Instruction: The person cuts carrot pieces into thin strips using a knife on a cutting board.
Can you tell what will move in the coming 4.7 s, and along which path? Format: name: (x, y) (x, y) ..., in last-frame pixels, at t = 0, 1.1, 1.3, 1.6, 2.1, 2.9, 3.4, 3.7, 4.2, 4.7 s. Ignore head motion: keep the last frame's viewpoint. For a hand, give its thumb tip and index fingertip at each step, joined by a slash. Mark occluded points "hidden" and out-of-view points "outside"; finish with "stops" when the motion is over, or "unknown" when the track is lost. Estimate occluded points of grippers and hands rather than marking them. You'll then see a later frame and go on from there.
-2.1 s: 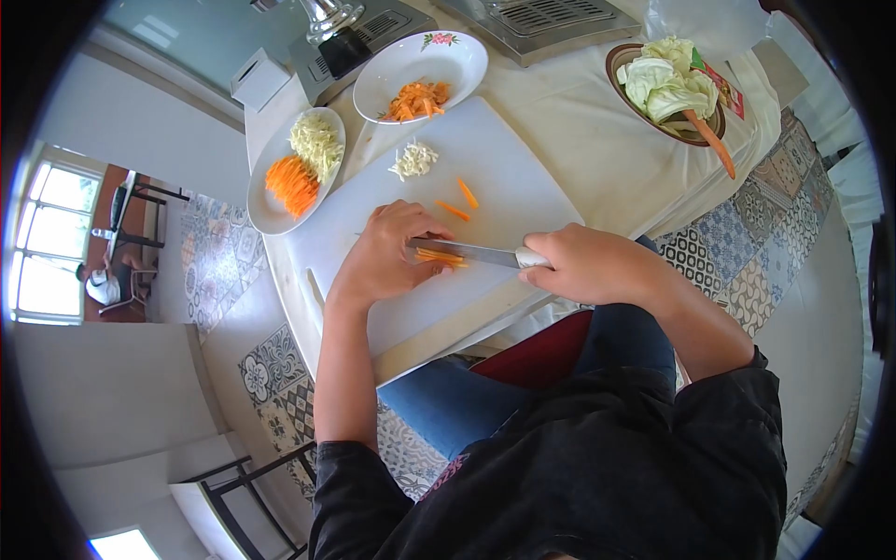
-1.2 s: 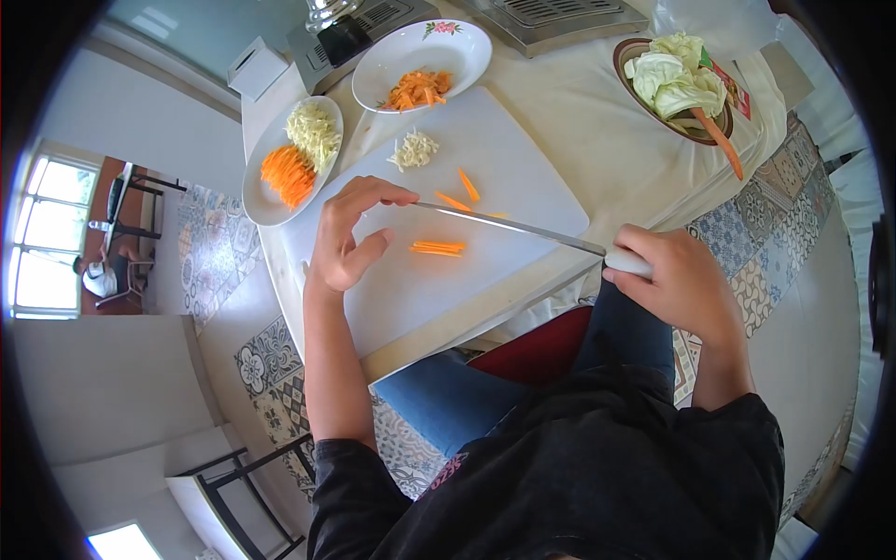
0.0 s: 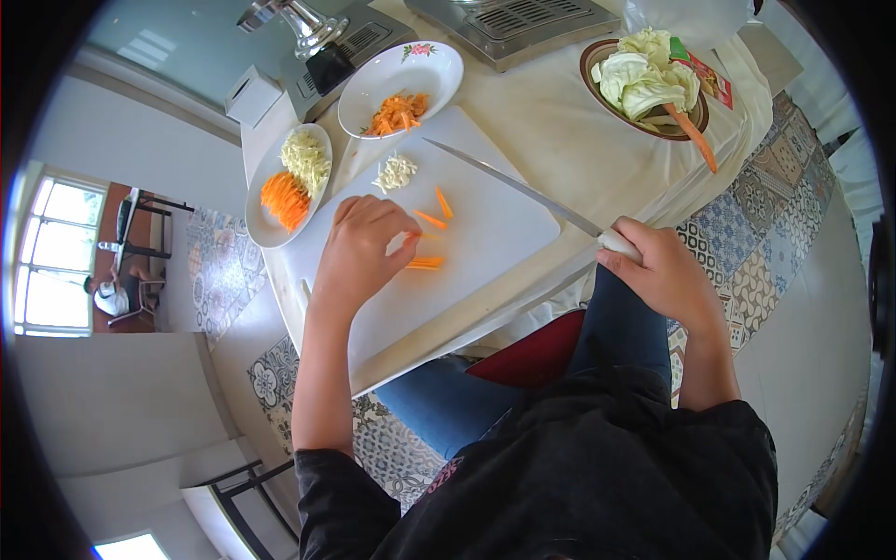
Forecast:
white-handled knife: (536, 197) (492, 228) (486, 215) (488, 216) (464, 240) (455, 244) (457, 246) (460, 254) (473, 240) (475, 226)
carrot piece: (431, 220) (431, 220) (431, 220) (420, 241) (417, 243) (417, 243) (417, 243) (417, 243) (417, 243) (425, 250)
thin carrot strip: (419, 239) (418, 264) (418, 264) (418, 264) (418, 264) (418, 264) (418, 264) (418, 264) (418, 264) hidden
left hand: (407, 241)/(408, 234) (379, 236)/(376, 229) (386, 237)/(385, 228) (414, 249)/(423, 240) (381, 199)/(382, 179) (392, 204)/(388, 174) (397, 208)/(395, 174) (399, 213)/(394, 174) (390, 240)/(391, 231) (410, 254)/(420, 243)
right hand: (601, 256)/(624, 254) (564, 264)/(587, 254) (559, 246)/(584, 235) (564, 251)/(591, 241) (533, 263)/(555, 253) (519, 262)/(539, 252) (518, 264)/(537, 255) (522, 276)/(535, 263) (537, 270)/(550, 258) (546, 265)/(566, 257)

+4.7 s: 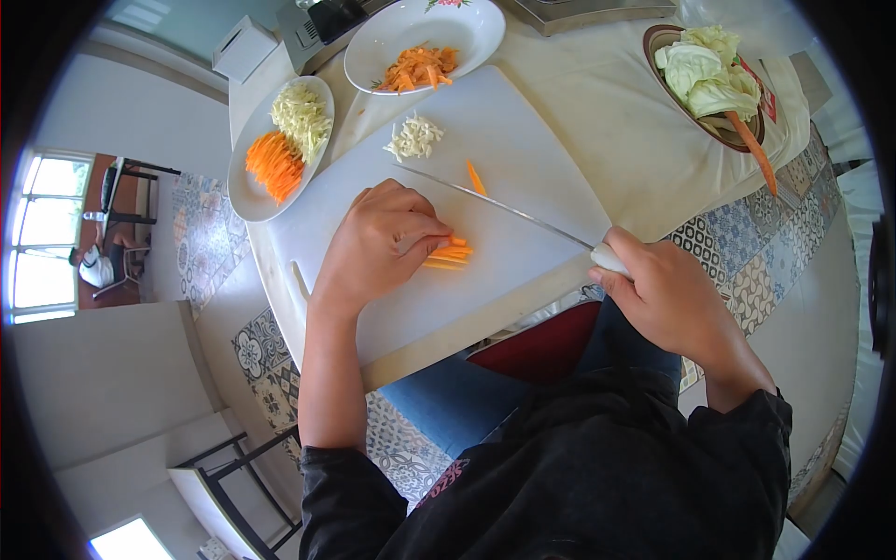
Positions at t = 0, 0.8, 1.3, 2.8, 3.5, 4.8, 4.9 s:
white-handled knife: (518, 214) (494, 240) (493, 238) (501, 249) (504, 252) (546, 197) (547, 196)
left hand: (431, 241)/(446, 229) (417, 183)/(413, 144) (421, 189)/(418, 142) (414, 253)/(436, 231) (426, 251)/(430, 216) (426, 229)/(434, 222) (430, 232)/(439, 225)
right hand: (601, 273)/(622, 264) (568, 268)/(590, 257) (569, 261)/(587, 251) (574, 277)/(590, 264) (578, 284)/(591, 266) (626, 258)/(649, 250) (626, 257)/(649, 249)

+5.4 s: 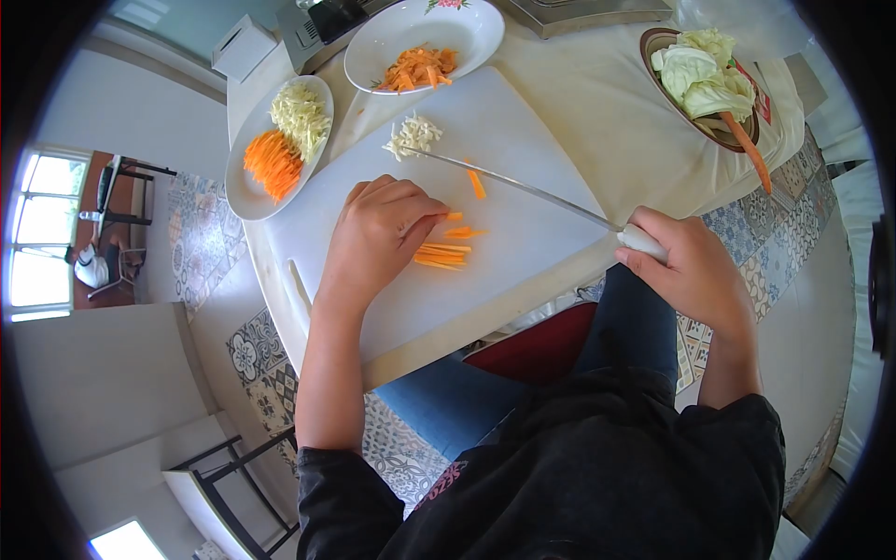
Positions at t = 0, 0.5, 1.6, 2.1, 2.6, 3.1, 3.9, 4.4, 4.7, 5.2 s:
white-handled knife: (546, 197) (503, 212) (492, 221) (496, 235) (521, 217) (575, 203) (559, 203) (552, 202) (538, 212) (506, 230)
left hand: (429, 220)/(437, 211) (399, 175)/(401, 143) (418, 190)/(424, 159) (427, 245)/(445, 226) (371, 208)/(378, 186) (433, 246)/(451, 229) (435, 216)/(433, 209) (437, 225)/(441, 219) (420, 226)/(427, 218) (410, 208)/(415, 198)
right hand: (623, 256)/(646, 248) (580, 232)/(600, 221) (566, 238)/(578, 223) (572, 255)/(577, 241) (628, 263)/(647, 252) (652, 268)/(678, 264) (640, 269)/(667, 263) (633, 264)/(659, 258) (622, 266)/(644, 256) (571, 260)/(592, 253)

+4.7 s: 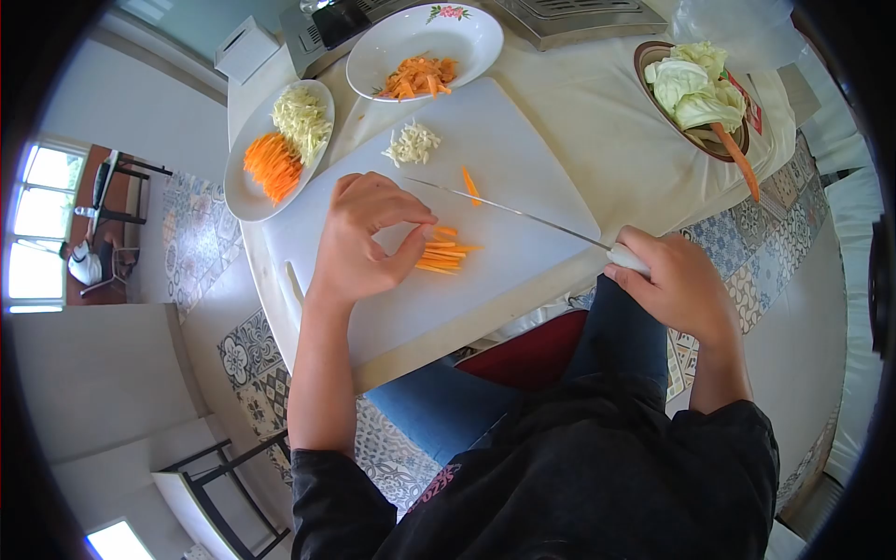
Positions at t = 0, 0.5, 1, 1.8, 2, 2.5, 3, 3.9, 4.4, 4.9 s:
white-handled knife: (532, 218) (501, 236) (498, 236) (500, 248) (509, 251) (506, 252) (498, 244) (540, 215) (539, 208) (528, 223)
carrot piece: (472, 188) (472, 188) (472, 188) (472, 188) (472, 188) (472, 188) (472, 188) (472, 188) (459, 217) (450, 235)
left hand: (418, 230)/(425, 223) (408, 212)/(414, 203) (397, 217)/(411, 212) (439, 254)/(452, 233) (439, 253)/(447, 233) (407, 261)/(419, 235) (406, 269)/(417, 253) (426, 233)/(444, 219) (440, 220)/(449, 213) (427, 216)/(438, 211)
right hand: (612, 271)/(634, 261) (563, 265)/(584, 259) (557, 264)/(578, 257) (560, 280)/(572, 269) (575, 281)/(587, 272) (559, 288)/(574, 276) (551, 283)/(556, 272) (606, 275)/(625, 272) (610, 275)/(631, 272) (603, 285)/(621, 275)

